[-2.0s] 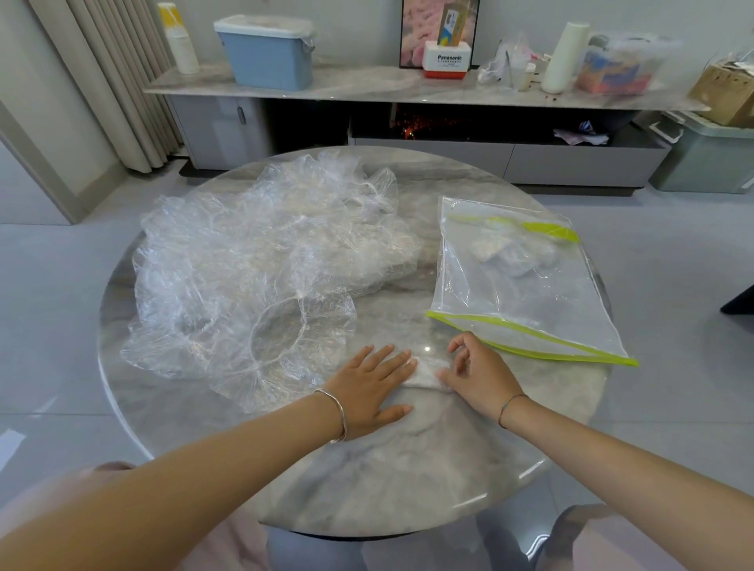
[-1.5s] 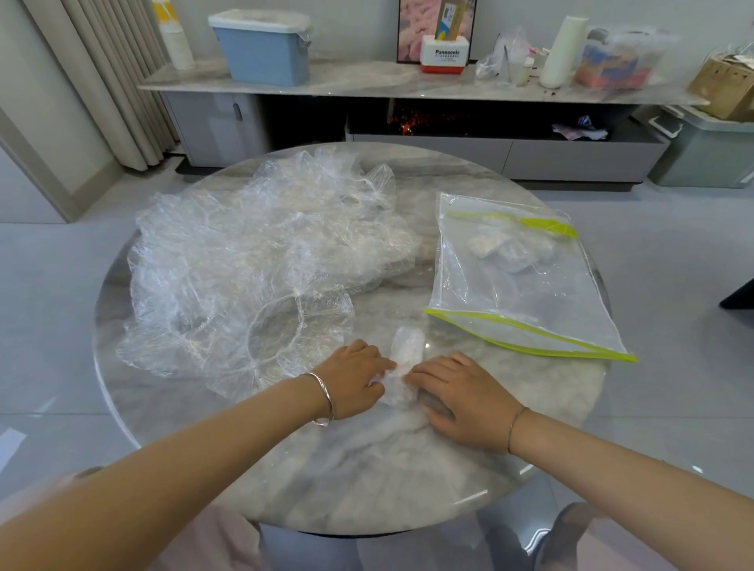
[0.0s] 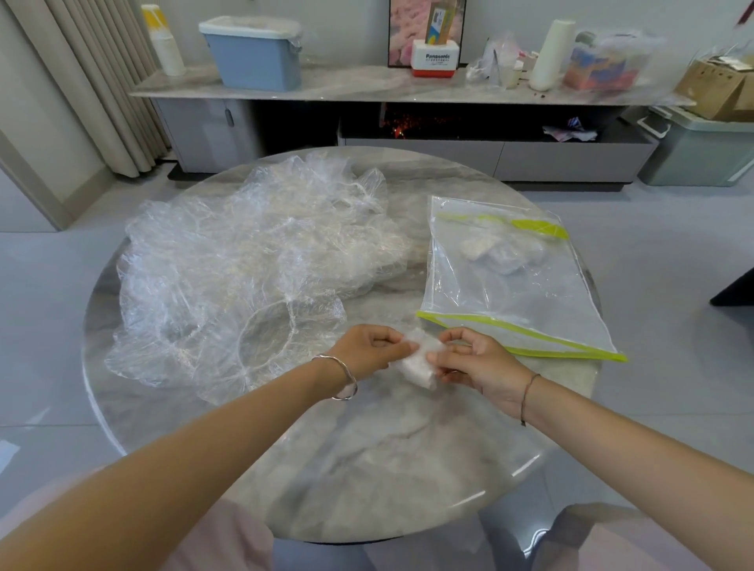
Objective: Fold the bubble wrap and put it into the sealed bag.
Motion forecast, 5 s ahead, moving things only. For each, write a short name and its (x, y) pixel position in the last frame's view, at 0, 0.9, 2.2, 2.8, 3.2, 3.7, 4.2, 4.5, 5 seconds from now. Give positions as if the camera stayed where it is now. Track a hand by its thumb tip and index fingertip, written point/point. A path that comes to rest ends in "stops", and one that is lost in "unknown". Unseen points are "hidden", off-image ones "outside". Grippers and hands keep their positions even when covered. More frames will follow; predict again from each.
clear zip bag with green seal: (507, 279) (533, 272) (507, 279) stops
clear plastic wrap piece: (418, 358) (514, 309) (507, 270) stops
clear plastic wrap piece: (284, 341) (284, 341) (284, 341) (331, 350) (331, 349) (355, 353) (353, 355) (355, 357) (360, 366)
left hand: (416, 345)/(411, 351) (499, 255)/(497, 255) (355, 377)/(338, 321) (310, 362)/(325, 343) (281, 435)/(315, 363) (310, 358)/(301, 336) (346, 372)/(349, 329) (352, 362)/(352, 333) (321, 371)/(346, 342)
right hand: (426, 357)/(436, 341) (533, 320)/(529, 301) (447, 384)/(457, 385) (372, 426)/(347, 372) (367, 365)/(364, 381) (409, 342)/(411, 334) (362, 376)/(360, 335) (368, 378)/(361, 338) (365, 424)/(352, 383)

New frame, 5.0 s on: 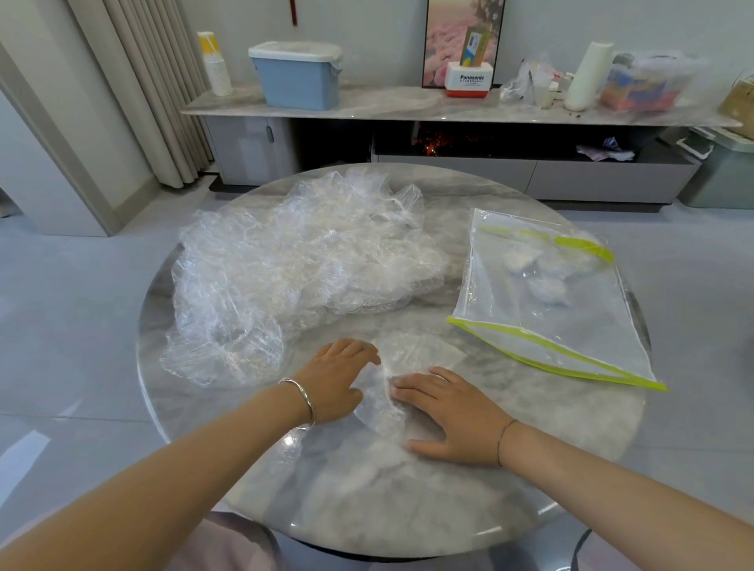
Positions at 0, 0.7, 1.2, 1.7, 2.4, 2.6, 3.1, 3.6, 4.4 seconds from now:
clear plastic wrap piece: (401, 379) (404, 376) (412, 383) (406, 382) (404, 392) (412, 386) (421, 382) (407, 390) (416, 374)
left hand: (362, 382)/(386, 354) (374, 389)/(348, 394) (408, 395)/(407, 371) (388, 413)/(391, 392) (386, 379)/(375, 375) (404, 389)/(410, 366) (395, 404)/(394, 377) (370, 396)/(407, 375) (428, 378)/(400, 357)
right hand: (405, 438)/(391, 395) (440, 371)/(443, 354) (421, 414)/(408, 365) (439, 403)/(420, 392) (430, 382)/(443, 393) (430, 383)/(446, 393) (454, 373)/(446, 361) (432, 405)/(420, 398) (427, 381)/(445, 359)

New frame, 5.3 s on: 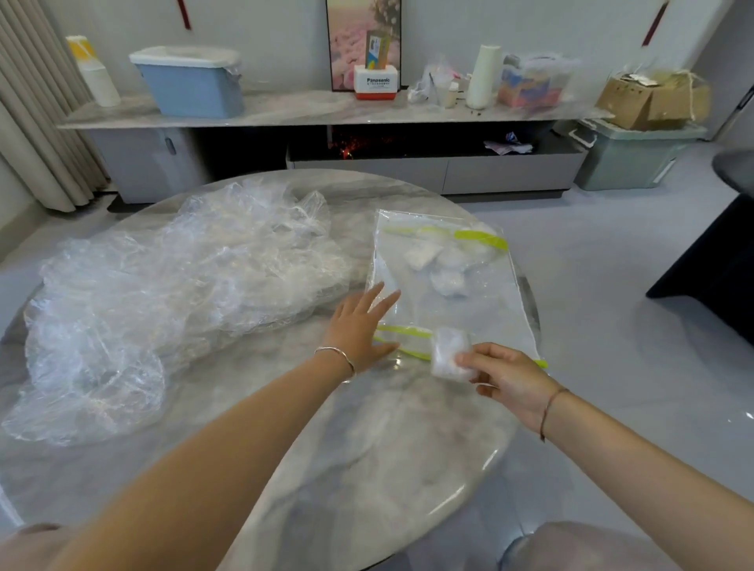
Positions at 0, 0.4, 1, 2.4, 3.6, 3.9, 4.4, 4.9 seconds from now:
clear zip bag with green seal: (448, 292) (467, 285) (487, 317) (436, 300) stops
clear plastic wrap piece: (451, 354) (464, 320) hidden (445, 284) stops
clear plastic wrap piece: hidden hidden hidden hidden (289, 345) (281, 358) (283, 358) (313, 387)
left hand: (397, 340)/(395, 290) (432, 267)/(435, 254) (432, 262)/(436, 269) (276, 356)/(270, 324) (276, 417)/(263, 388) (269, 379)/(263, 350) (271, 369)/(274, 345) (291, 422)/(298, 407)
right hand: (453, 360)/(460, 359) (460, 315)/(471, 316) (428, 325)/(428, 302) (325, 384)/(319, 357) (317, 382)/(314, 378) (303, 369)/(295, 358) (306, 349)/(303, 345) (356, 425)/(352, 418)

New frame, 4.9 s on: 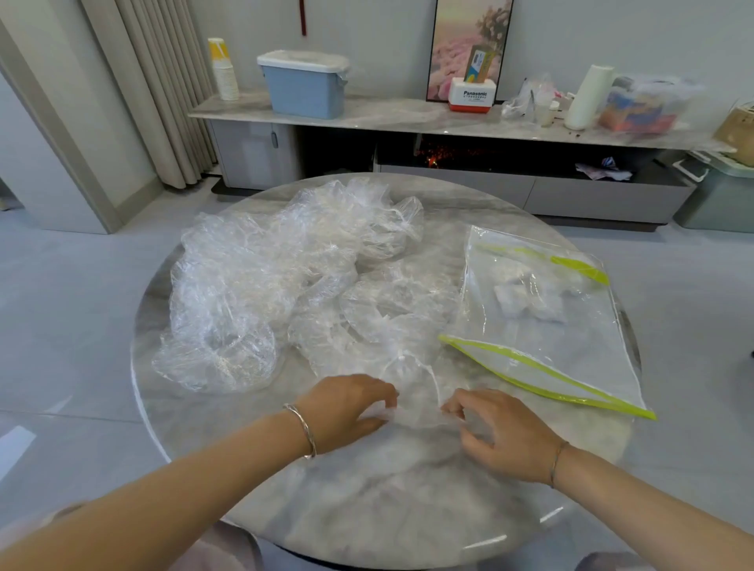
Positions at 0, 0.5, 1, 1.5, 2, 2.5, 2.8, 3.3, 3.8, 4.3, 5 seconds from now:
clear plastic wrap piece: (415, 383) (433, 412) (433, 433) (431, 444) (422, 426) (436, 419) (442, 422) (439, 419) (435, 425) (438, 432) (452, 420)
left hand: (391, 411)/(395, 398) (399, 420)/(390, 427) (414, 448)/(423, 413) (417, 453)/(415, 417) (404, 428)/(413, 397) (412, 444)/(411, 418) (413, 428)/(401, 422) (425, 441)/(422, 428) (415, 446)/(417, 436) (418, 415)/(409, 407) (430, 455)/(434, 431)
right hand: (456, 427)/(450, 419) (468, 400)/(471, 403) (447, 421)/(437, 393) (454, 453)/(437, 397) (454, 504)/(420, 467) (459, 429)/(464, 445) (474, 414)/(488, 409) (446, 453)/(442, 431) (464, 445)/(452, 435) (458, 425)/(479, 418) (469, 405)/(475, 401)

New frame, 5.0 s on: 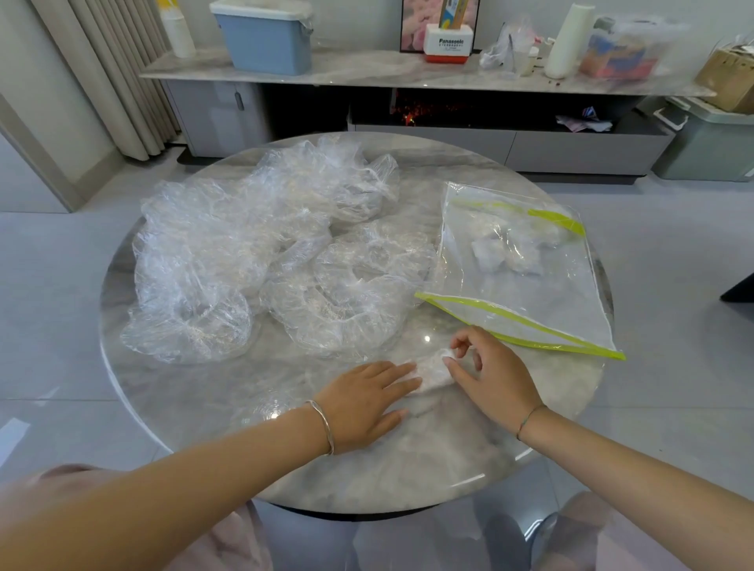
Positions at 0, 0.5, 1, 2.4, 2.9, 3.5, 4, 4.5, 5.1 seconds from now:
clear zip bag with green seal: (517, 271) (517, 271) (517, 271) (527, 266) (565, 288) (520, 268) stops
clear plastic wrap piece: (429, 372) (415, 358) (419, 377) (485, 306) (505, 282) (524, 259) stops
clear plastic wrap piece: (379, 258) (379, 258) (379, 258) hidden hidden hidden (380, 294) (383, 302) (399, 316)
left hand: (408, 406)/(413, 385) (392, 385)/(405, 356) (394, 409)/(416, 369) (475, 267)/(485, 246) (534, 207)/(544, 193) (443, 279)/(446, 235) (376, 312)/(369, 292) (366, 321)/(361, 287) (376, 328)/(371, 326)
right hand: (446, 358)/(452, 353) (430, 408)/(419, 375) (439, 385)/(437, 390) (503, 331)/(494, 302) (512, 296)/(514, 281) (475, 343)/(475, 343) (435, 342)/(426, 331) (423, 315)/(400, 295) (447, 351)/(434, 319)

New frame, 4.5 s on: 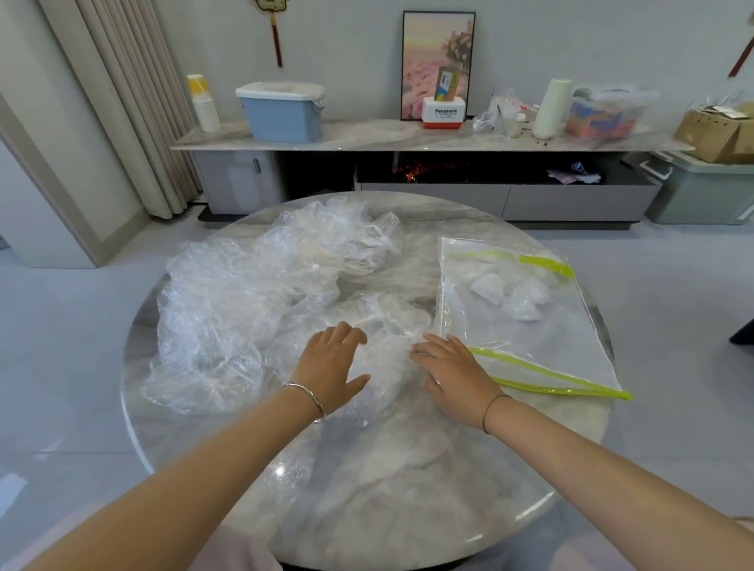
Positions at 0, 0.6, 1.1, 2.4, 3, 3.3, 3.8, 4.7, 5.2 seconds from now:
clear plastic wrap piece: (386, 353) (402, 367) (414, 393) (441, 419) (428, 428) (440, 418) (446, 428) (444, 434) (441, 426)
left hand: (371, 371)/(367, 338) (380, 378)/(376, 376) (389, 454)/(405, 387) (437, 439)/(439, 383) (411, 475)/(416, 407) (412, 493)/(422, 427) (426, 429)/(404, 431) (437, 468)/(436, 438) (424, 414)/(406, 421)
right hand: (426, 364)/(403, 345) (450, 400)/(436, 369) (446, 418)/(435, 417) (452, 419)/(445, 388) (439, 478)/(423, 423) (454, 445)/(442, 438) (465, 416)/(471, 409) (452, 465)/(445, 430) (464, 427)/(478, 437)

